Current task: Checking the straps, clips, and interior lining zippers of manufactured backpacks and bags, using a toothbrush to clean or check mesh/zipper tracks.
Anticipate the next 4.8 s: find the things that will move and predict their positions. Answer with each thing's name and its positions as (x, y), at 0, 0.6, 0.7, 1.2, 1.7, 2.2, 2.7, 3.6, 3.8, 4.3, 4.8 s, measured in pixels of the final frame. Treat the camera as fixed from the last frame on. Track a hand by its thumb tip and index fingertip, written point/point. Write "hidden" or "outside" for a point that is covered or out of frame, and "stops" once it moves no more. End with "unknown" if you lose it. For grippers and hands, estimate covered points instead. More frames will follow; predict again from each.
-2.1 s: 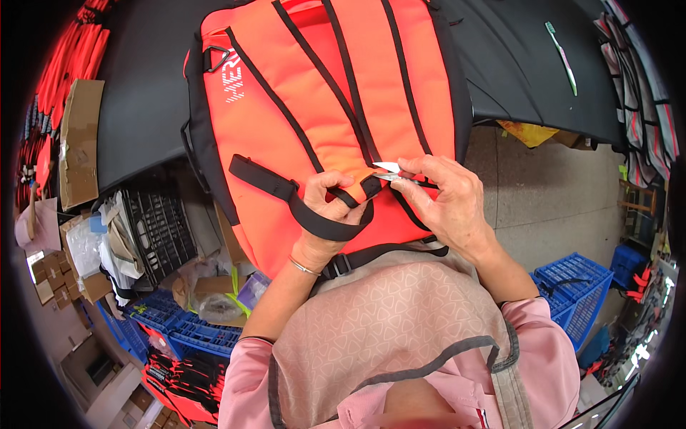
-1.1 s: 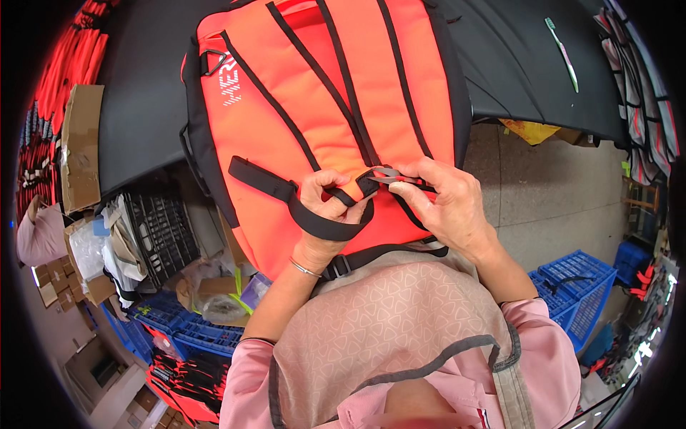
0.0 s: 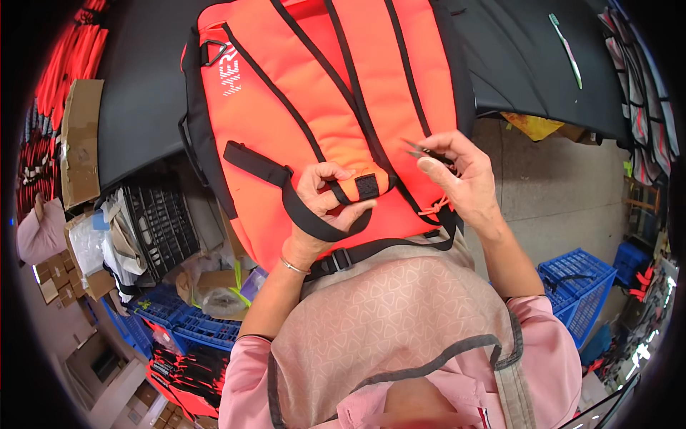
neon orange backpack: (327, 127) (325, 126) (326, 122) (327, 113) (329, 116) (337, 100) (327, 86) (320, 115) (317, 117) (319, 101) (304, 106)
thread snips with orange cord: (431, 154) (437, 174) (466, 190) (383, 93) (443, 222) (246, 140) (233, 146) (260, 103) (259, 107) (263, 119) (272, 116)
left hand: (372, 204)/(364, 185) (371, 220)/(359, 195) (351, 202)/(358, 190) (361, 170)/(352, 175) (297, 255)/(322, 252) (285, 202)/(270, 181) (291, 200)/(250, 194) (300, 215)/(266, 200) (297, 211)/(263, 202) (286, 211)/(257, 196) (236, 127)/(214, 120)
right hand: (415, 172)/(417, 151) (410, 181)/(422, 182) (437, 202)/(441, 185) (360, 112)/(365, 118) (443, 238)/(429, 226) (246, 148)/(255, 145) (232, 152)/(260, 151) (263, 106)/(276, 111) (261, 103)/(281, 107) (259, 123)/(265, 132) (265, 117)/(272, 129)

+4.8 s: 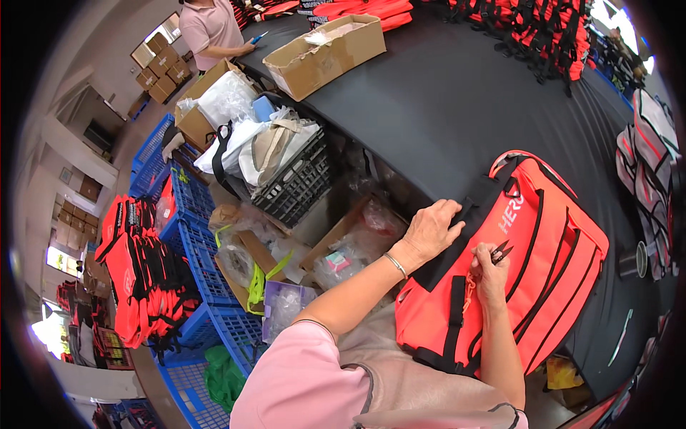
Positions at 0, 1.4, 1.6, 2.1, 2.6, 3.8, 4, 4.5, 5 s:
neon orange backpack: (504, 263) (504, 274) (499, 274) (534, 280) (504, 269) stops
thread snips with orange cord: (498, 254) (466, 234) (528, 257) (605, 285) stops
green and white toothbrush: (622, 337) (622, 337) (622, 337) (622, 337) (620, 334) (645, 281) (640, 284) (585, 238) (594, 251)
left hand: (462, 226)/(457, 205) (428, 248)/(426, 244) (417, 235)/(414, 234) (568, 220)/(582, 203) (525, 271)/(542, 244) (541, 260)/(555, 237) (570, 263)/(582, 224) (541, 294)/(559, 259) (542, 295)/(559, 259)
right hand: (482, 243)/(475, 252) (447, 233)/(449, 243) (507, 251)/(502, 253) (592, 290)/(602, 285) (611, 348)/(616, 349) (643, 293)/(643, 293) (635, 297)/(638, 295) (591, 255)/(592, 247) (603, 265)/(602, 260)

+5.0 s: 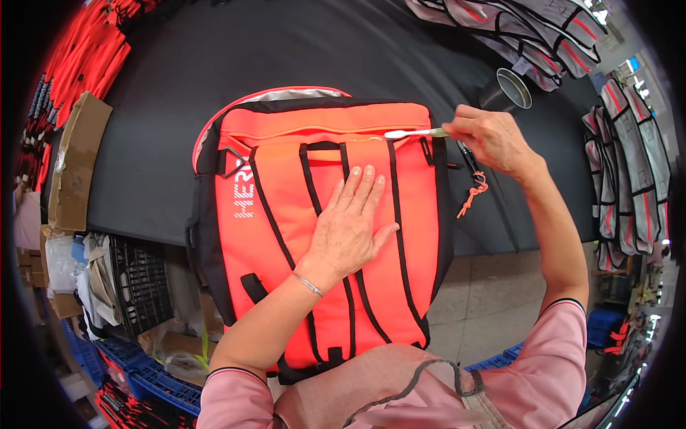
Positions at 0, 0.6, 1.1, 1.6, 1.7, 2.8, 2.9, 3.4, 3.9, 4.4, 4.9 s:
green and white toothbrush: (423, 133) (418, 135) (370, 131) (353, 120) (318, 133) (292, 140) (290, 141) (297, 140) (435, 93) (539, 164) (546, 180)
right hand: (454, 135)/(450, 129) (450, 135)/(448, 129) (403, 132)/(402, 123) (397, 124)/(391, 116) (360, 130)/(355, 122) (330, 134)/(326, 129) (328, 136)/(326, 129) (334, 135)/(331, 135) (476, 107)/(470, 95) (546, 180)/(548, 174) (438, 207)/(455, 191)

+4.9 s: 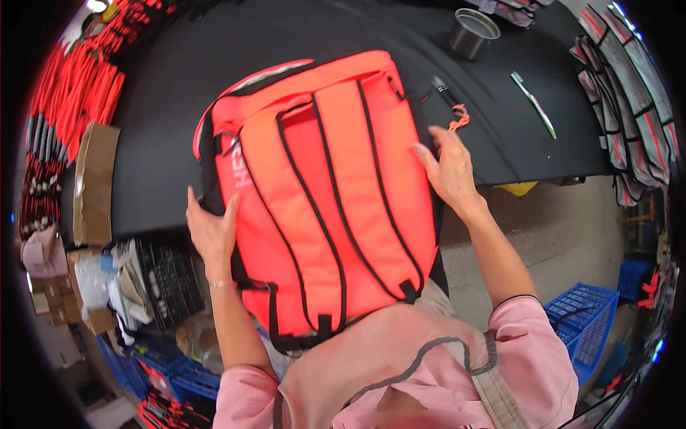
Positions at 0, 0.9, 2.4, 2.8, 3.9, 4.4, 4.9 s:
neon orange backpack: (319, 198) (136, 154) (268, 203) (262, 224) (76, 197) (98, 186) (116, 157)

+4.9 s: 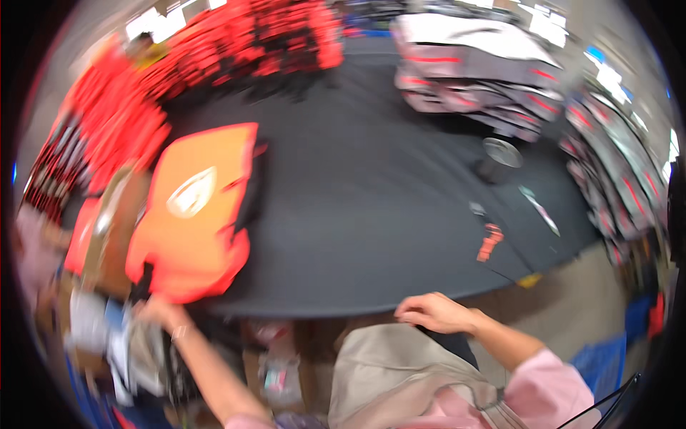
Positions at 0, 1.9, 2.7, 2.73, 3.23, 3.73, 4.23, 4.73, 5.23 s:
thread snips with orange cord: (480, 214) (480, 214) (480, 214) (480, 214) (459, 219) (473, 244) (389, 272) (424, 284) (408, 313)
pale pink inside-out bag: (477, 41) (373, 227) (319, 209) (325, 207) (325, 190) (367, 211) (351, 234) (326, 227) (325, 240)
left hand: (134, 302)/(125, 296) (330, 325)/(317, 298) (458, 220)/(442, 210) (462, 219)/(439, 210) (305, 287)/(295, 248) (388, 311)/(393, 299) (384, 317)/(377, 304) (385, 290)/(376, 273) (385, 293)/(378, 267)
right hand: (396, 319)/(394, 319) (427, 175)/(440, 168) (395, 65)/(386, 50) (418, 80)/(411, 72) (453, 228)/(459, 221) (458, 248)/(459, 231) (388, 277)/(390, 267) (415, 281)/(416, 255) (403, 278)/(409, 272)

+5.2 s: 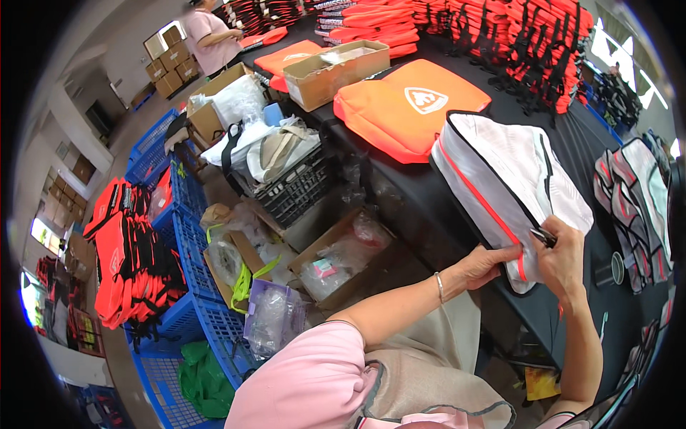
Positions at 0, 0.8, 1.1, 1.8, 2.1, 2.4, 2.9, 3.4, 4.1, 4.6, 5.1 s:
thread snips with orange cord: (543, 236) (622, 232) (568, 271) (558, 239) (472, 305) (517, 253) (506, 256) (503, 255) (484, 265) (514, 262) (507, 259)
pale pink inside-out bag: (509, 193) (529, 201) (510, 216) (519, 234) (524, 240) (526, 242) (526, 247) stops
left hand: (518, 245)/(520, 236) (467, 264)/(457, 260) (451, 208)/(427, 168) (447, 221)/(439, 194) (470, 229)/(471, 237) (467, 250)/(469, 242) (472, 255)/(477, 247) unknown
right hand: (539, 239)/(545, 238) (613, 223)/(620, 236) (563, 280)/(564, 273) (552, 241)/(553, 233) (483, 298)/(486, 295) (507, 267)/(514, 252) (500, 269)/(511, 260) (499, 268)/(509, 264) (493, 271)/(491, 255) (508, 275)/(519, 265) (503, 270)/(514, 268)

